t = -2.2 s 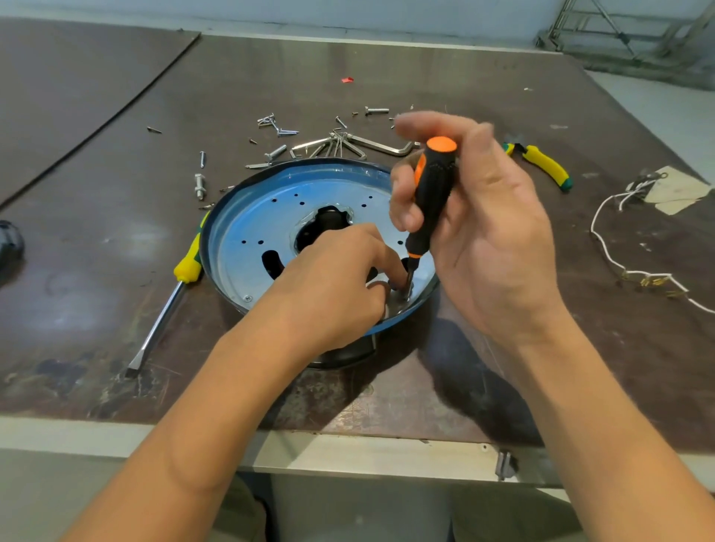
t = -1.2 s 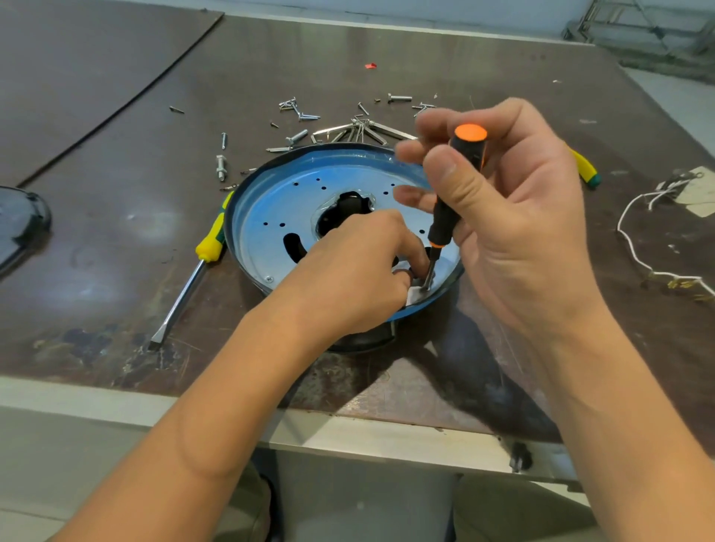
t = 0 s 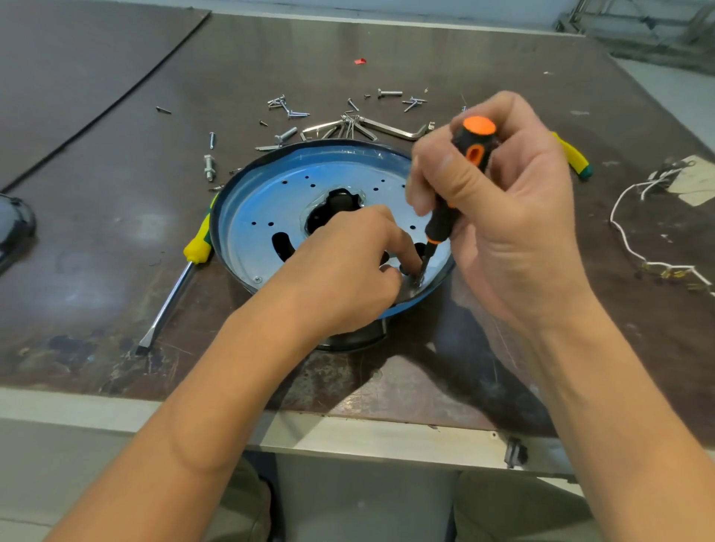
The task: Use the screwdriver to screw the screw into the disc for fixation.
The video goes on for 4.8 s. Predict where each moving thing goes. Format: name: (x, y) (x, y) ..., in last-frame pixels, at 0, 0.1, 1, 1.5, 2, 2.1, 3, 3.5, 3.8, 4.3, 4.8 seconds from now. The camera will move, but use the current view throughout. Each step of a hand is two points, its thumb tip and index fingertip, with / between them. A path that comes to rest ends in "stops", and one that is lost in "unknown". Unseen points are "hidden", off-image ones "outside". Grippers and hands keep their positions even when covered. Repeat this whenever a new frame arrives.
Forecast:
black and orange screwdriver: (449, 199) (442, 194) (450, 192) (462, 197) (451, 199) (451, 190) (461, 198) (455, 193) (443, 195) (426, 202) (452, 191)
right hand: (419, 143)/(449, 138) (459, 115)/(424, 123) (466, 119)/(437, 133) (436, 133)/(459, 128) (456, 112)/(450, 120) (491, 106)/(438, 111) (488, 108)/(462, 123) (490, 94)/(437, 119) (450, 125)/(424, 132) (425, 141)/(402, 134) (486, 117)/(438, 119)

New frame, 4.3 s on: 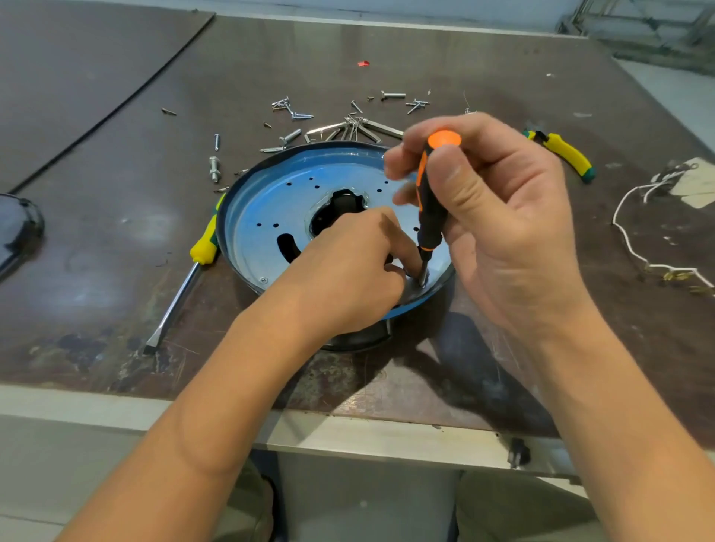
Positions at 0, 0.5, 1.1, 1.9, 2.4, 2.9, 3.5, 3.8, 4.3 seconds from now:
black and orange screwdriver: (431, 206) (456, 194) (465, 198) (447, 196) (528, 181) (493, 267) (486, 290) (490, 293) (538, 227)
blue and black round disc housing: (337, 232) (338, 232) (341, 233) (341, 234) (341, 233) (327, 236) (314, 246) (306, 249) (299, 243)
small silver screw: (422, 283) (422, 285) (421, 284) (421, 282) hidden hidden hidden hidden (261, 320)
left hand: (399, 266)/(434, 274) (396, 260)/(436, 275) (396, 259)/(436, 272) (397, 260)/(435, 271) (447, 250)/(426, 287) (403, 334)/(397, 288) (485, 276)/(441, 239) (425, 297)/(430, 249) (413, 288)/(413, 279)
right hand: (430, 145)/(407, 139) (490, 122)/(443, 123) (510, 102)/(453, 128) (450, 139)/(438, 135) (540, 113)/(548, 97) (454, 197)/(450, 200) (425, 225)/(422, 257) (423, 236)/(424, 266) (518, 233)/(515, 237)

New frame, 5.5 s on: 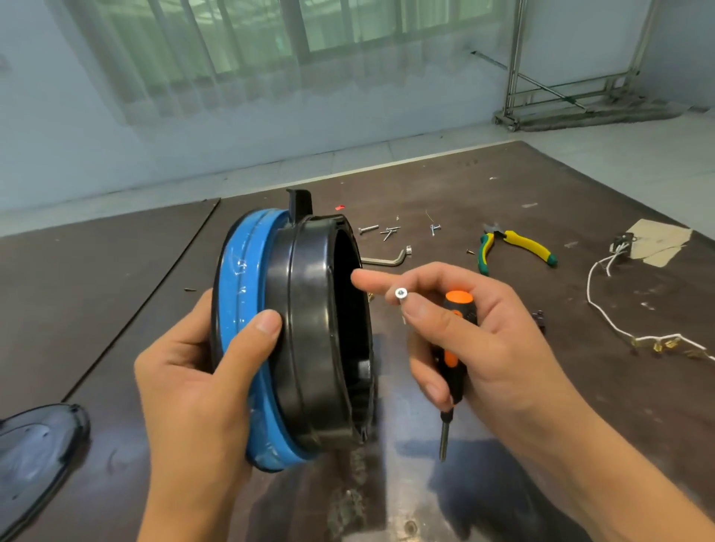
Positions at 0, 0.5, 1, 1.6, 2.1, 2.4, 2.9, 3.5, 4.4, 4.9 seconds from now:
black and orange screwdriver: (452, 371) (446, 370) (453, 364) (505, 387) (526, 375) (458, 357) (453, 361) (452, 360) (460, 365) (465, 364)
blue and black round disc housing: (293, 335) (294, 334) (299, 323) (318, 365) (341, 384) (337, 387) stops
long silver screw: (401, 295) (394, 305) (403, 299) (429, 332) (451, 332) (428, 396) (425, 396) (429, 401) (424, 414) (428, 407)
left hand: (276, 318)/(276, 305) (273, 322)/(272, 301) (301, 318)/(295, 288) (407, 401)/(407, 384) (456, 439)/(426, 359) (460, 439)/(422, 368) (459, 434)/(430, 379) (454, 430)/(436, 389) (453, 431)/(432, 390) (468, 440)/(432, 392)
right hand: (403, 302)/(386, 307) (398, 307)/(387, 317) (408, 307)/(397, 314) (430, 342)/(422, 349) (456, 333)/(440, 329) (420, 379)/(414, 376) (422, 383)/(422, 386) (412, 384)/(414, 383) (415, 400)/(428, 401) (420, 392)/(430, 399)

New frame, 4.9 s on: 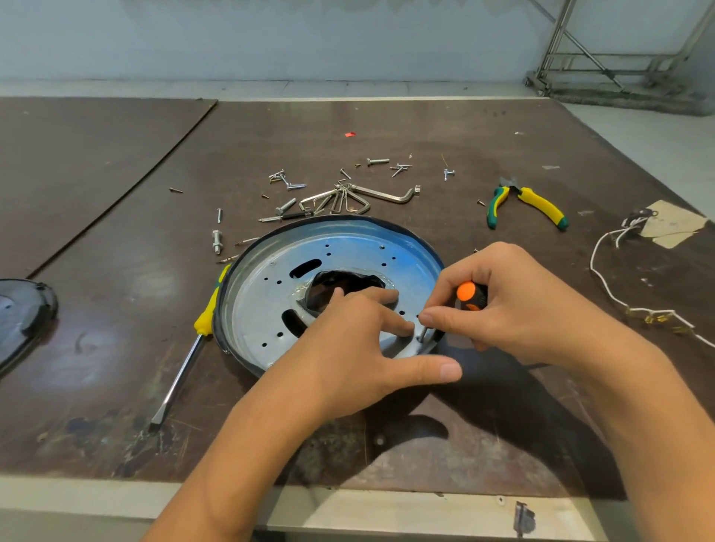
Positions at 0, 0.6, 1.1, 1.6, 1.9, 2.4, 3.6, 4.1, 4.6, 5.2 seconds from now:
black and orange screwdriver: (471, 296) (455, 294) (450, 303) (451, 303) (466, 296) (518, 334) (513, 347) stops
long silver screw: (423, 333) (420, 336) (417, 339) (419, 344) (421, 319) (431, 326) (416, 349) (413, 341) (415, 353) (417, 353)
left hand: (464, 364)/(425, 324) (399, 324)/(420, 320) (405, 333)/(419, 320) (417, 346)/(420, 319) (434, 322)/(434, 317) (431, 328)/(433, 330) (417, 338)/(415, 344) (422, 346)/(430, 337) (423, 341)/(425, 340) (423, 325)/(418, 342)
right hand: (417, 317)/(426, 325) (404, 323)/(418, 320) (399, 319)/(440, 332) (400, 328)/(430, 336) (413, 321)/(426, 324) (460, 272)/(457, 253) (447, 278)/(426, 283) (444, 259)/(433, 286) stops

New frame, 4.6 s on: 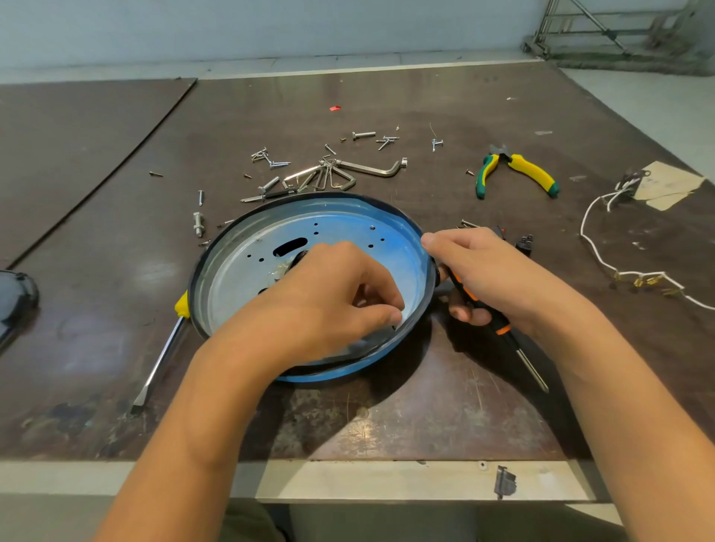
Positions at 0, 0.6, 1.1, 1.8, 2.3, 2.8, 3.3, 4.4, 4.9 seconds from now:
left hand: (403, 312)/(405, 311) (402, 296)/(397, 312) (404, 312)/(396, 322) (399, 314)/(391, 322) (406, 296)/(385, 319) (406, 307)/(378, 329) (398, 312)/(397, 323) (389, 293)/(392, 311) (398, 305)/(391, 321)

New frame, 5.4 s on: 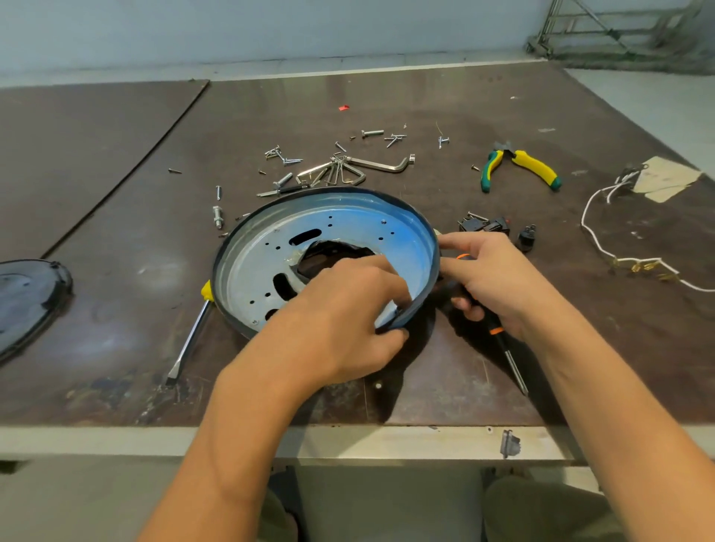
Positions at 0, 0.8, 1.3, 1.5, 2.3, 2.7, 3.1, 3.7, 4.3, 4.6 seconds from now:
black and orange screwdriver: (490, 320) (497, 328) stops
left hand: (410, 328)/(411, 301) (414, 339)/(401, 313) (394, 316)/(407, 315) (403, 306)/(395, 315) (409, 299)/(382, 315) (402, 308)/(398, 313) (408, 300)/(385, 312) (406, 307)/(392, 310) (402, 305)/(401, 309) (403, 303)/(386, 316)
right hand: (429, 257)/(415, 236) (432, 272)/(424, 238) stops

